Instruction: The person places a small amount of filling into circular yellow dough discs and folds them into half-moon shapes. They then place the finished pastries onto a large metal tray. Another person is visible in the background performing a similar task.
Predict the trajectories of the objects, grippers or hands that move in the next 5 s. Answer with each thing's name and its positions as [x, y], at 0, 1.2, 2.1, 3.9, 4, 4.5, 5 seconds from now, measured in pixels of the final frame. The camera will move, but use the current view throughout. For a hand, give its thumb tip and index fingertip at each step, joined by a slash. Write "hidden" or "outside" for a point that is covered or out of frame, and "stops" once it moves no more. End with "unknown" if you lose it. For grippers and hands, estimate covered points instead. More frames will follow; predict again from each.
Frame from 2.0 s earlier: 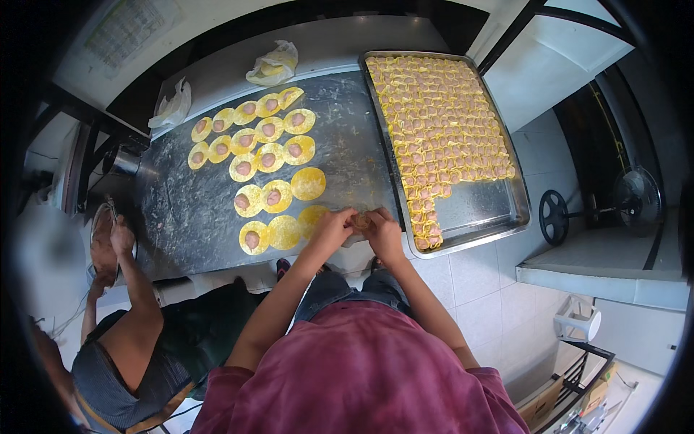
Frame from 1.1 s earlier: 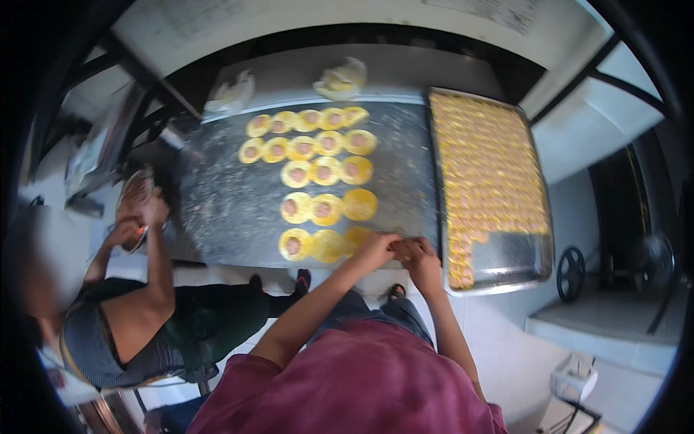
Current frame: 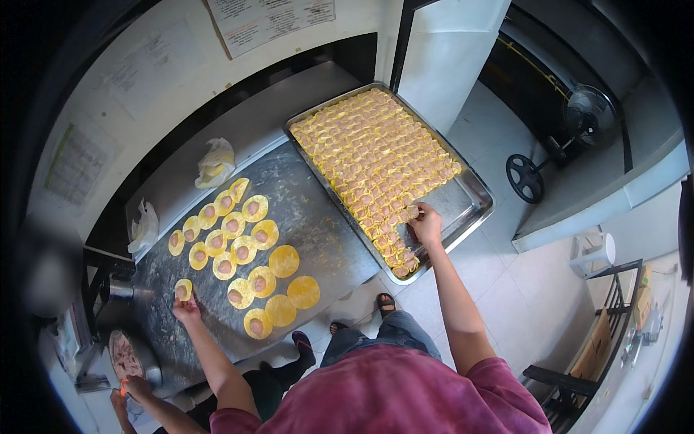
yellow dough disc with filling: [183, 290] [331, 274] [328, 276] [332, 281] stops
left hand: [176, 298]/[178, 290] [317, 271]/[320, 267] [334, 282]/[325, 281] [333, 287]/[328, 275] [335, 289]/[329, 278] [334, 288]/[330, 277] [334, 286]/[330, 272]
right hand: [411, 219]/[417, 204] [344, 266]/[343, 262] [343, 278]/[342, 267] [345, 276]/[336, 268] [347, 278]/[339, 272] [344, 284]/[339, 270] [347, 277]/[341, 268]

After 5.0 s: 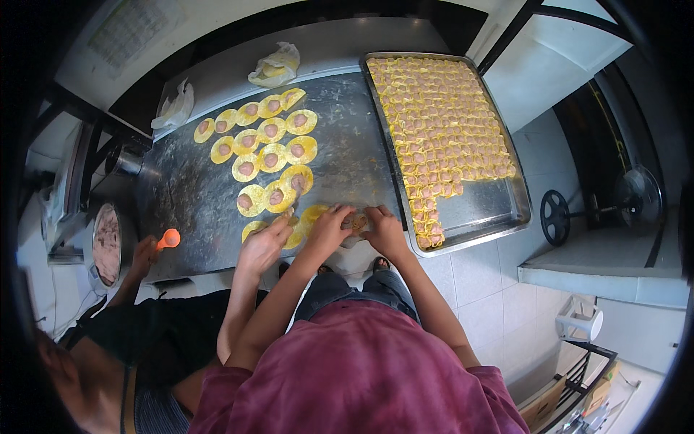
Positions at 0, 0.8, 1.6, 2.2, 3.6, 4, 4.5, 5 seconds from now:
yellow dough disc with filling: [357, 224] [356, 220] [352, 217] [467, 190] [463, 190] stops
yellow dough disc with filling: [204, 130] [204, 130] [204, 130] [204, 130] [196, 134] [178, 157] [304, 209] [382, 240]
left hand: [351, 228]/[354, 213] [351, 225]/[351, 215] [347, 225]/[348, 211] [249, 212]/[247, 202] [192, 139]/[193, 144] [170, 163]/[176, 153] [272, 214]/[284, 202] [342, 235]/[356, 229]
right hand: [367, 226]/[365, 213] [361, 227]/[362, 213] [358, 224]/[363, 213] [463, 194]/[469, 182] [462, 201]/[469, 187] [461, 198]/[469, 186] [456, 197]/[465, 188] [447, 194]/[461, 184]

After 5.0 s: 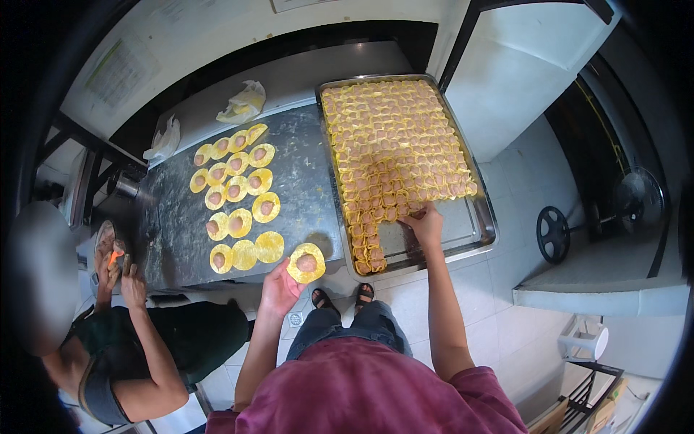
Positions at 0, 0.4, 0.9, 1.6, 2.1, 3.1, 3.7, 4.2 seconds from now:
yellow dough disc with filling: [307, 264] [309, 255] [301, 241] [296, 238] [298, 245] [297, 246] [303, 247] [303, 244]
left hand: [285, 258]/[300, 253] [297, 248]/[309, 241] [293, 239]/[300, 231] [303, 241]/[304, 237] [303, 254]/[301, 237] [308, 253]/[306, 237] stops
right hand: [402, 217]/[418, 207] [353, 230]/[358, 228] [326, 235]/[327, 232] [315, 241]/[321, 232] [321, 248]/[322, 237] stops

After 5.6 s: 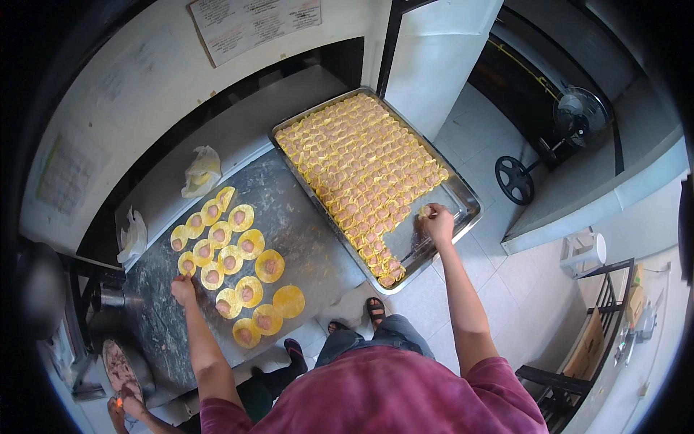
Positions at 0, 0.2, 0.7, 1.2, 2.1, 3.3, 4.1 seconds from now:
yellow dough disc with filling: [426, 213] [411, 207] [411, 203] [411, 203] hidden hidden hidden
yellow dough disc with filling: [186, 265] [183, 271] [181, 293] [293, 281] [319, 289] [322, 284] [323, 283]
left hand: [187, 275]/[182, 279] [179, 278]/[180, 279] [175, 304]/[178, 293] [276, 289]/[281, 278] [308, 290]/[311, 284] [322, 291]/[310, 277] [323, 290]/[318, 278]
right hand: [423, 218]/[428, 206] [410, 215]/[414, 203] [409, 213]/[413, 199] [407, 212]/[413, 201] [329, 272]/[329, 270] [337, 280]/[330, 273] [336, 280]/[328, 275]

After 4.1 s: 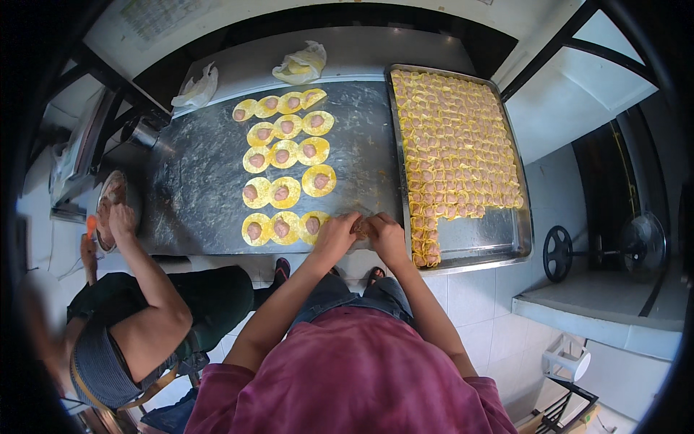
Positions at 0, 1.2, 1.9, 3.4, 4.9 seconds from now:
yellow dough disc with filling: [362, 227] [364, 227] [478, 241] [492, 225] hidden
yellow dough disc with filling: [244, 111] [244, 111] [244, 113] [238, 117] [369, 237]
left hand: [356, 233]/[358, 219] [358, 232]/[361, 221] [245, 121]/[234, 128] [223, 115]/[228, 119] [350, 235]/[352, 232]
right hand: [373, 231]/[369, 222] [368, 232]/[368, 220] [465, 244]/[479, 237] [488, 238]/[497, 229] [379, 226]/[375, 219]

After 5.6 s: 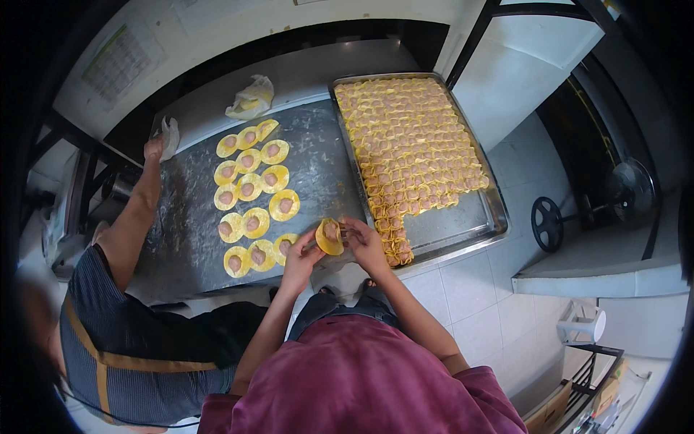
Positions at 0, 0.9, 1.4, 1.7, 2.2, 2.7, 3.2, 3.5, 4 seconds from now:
yellow dough disc with filling: [330, 235] [333, 233] [329, 232] [329, 242] [334, 245] [335, 245] [336, 242] [338, 244] [339, 247]
left hand: [321, 247]/[320, 228] [324, 238]/[322, 230] [326, 239]/[319, 236] [327, 250]/[320, 232] [328, 253]/[330, 237] [331, 253]/[329, 244] [328, 249]/[328, 238] [330, 251]/[330, 241] [284, 208]/[287, 202]
right hand: [345, 235]/[343, 220] [346, 233]/[345, 227] [340, 242]/[342, 228] [346, 245]/[342, 235] [346, 247]/[340, 235] [341, 249]/[338, 237] [343, 246]/[342, 231] [338, 246]/[341, 235] [337, 252]/[336, 240]

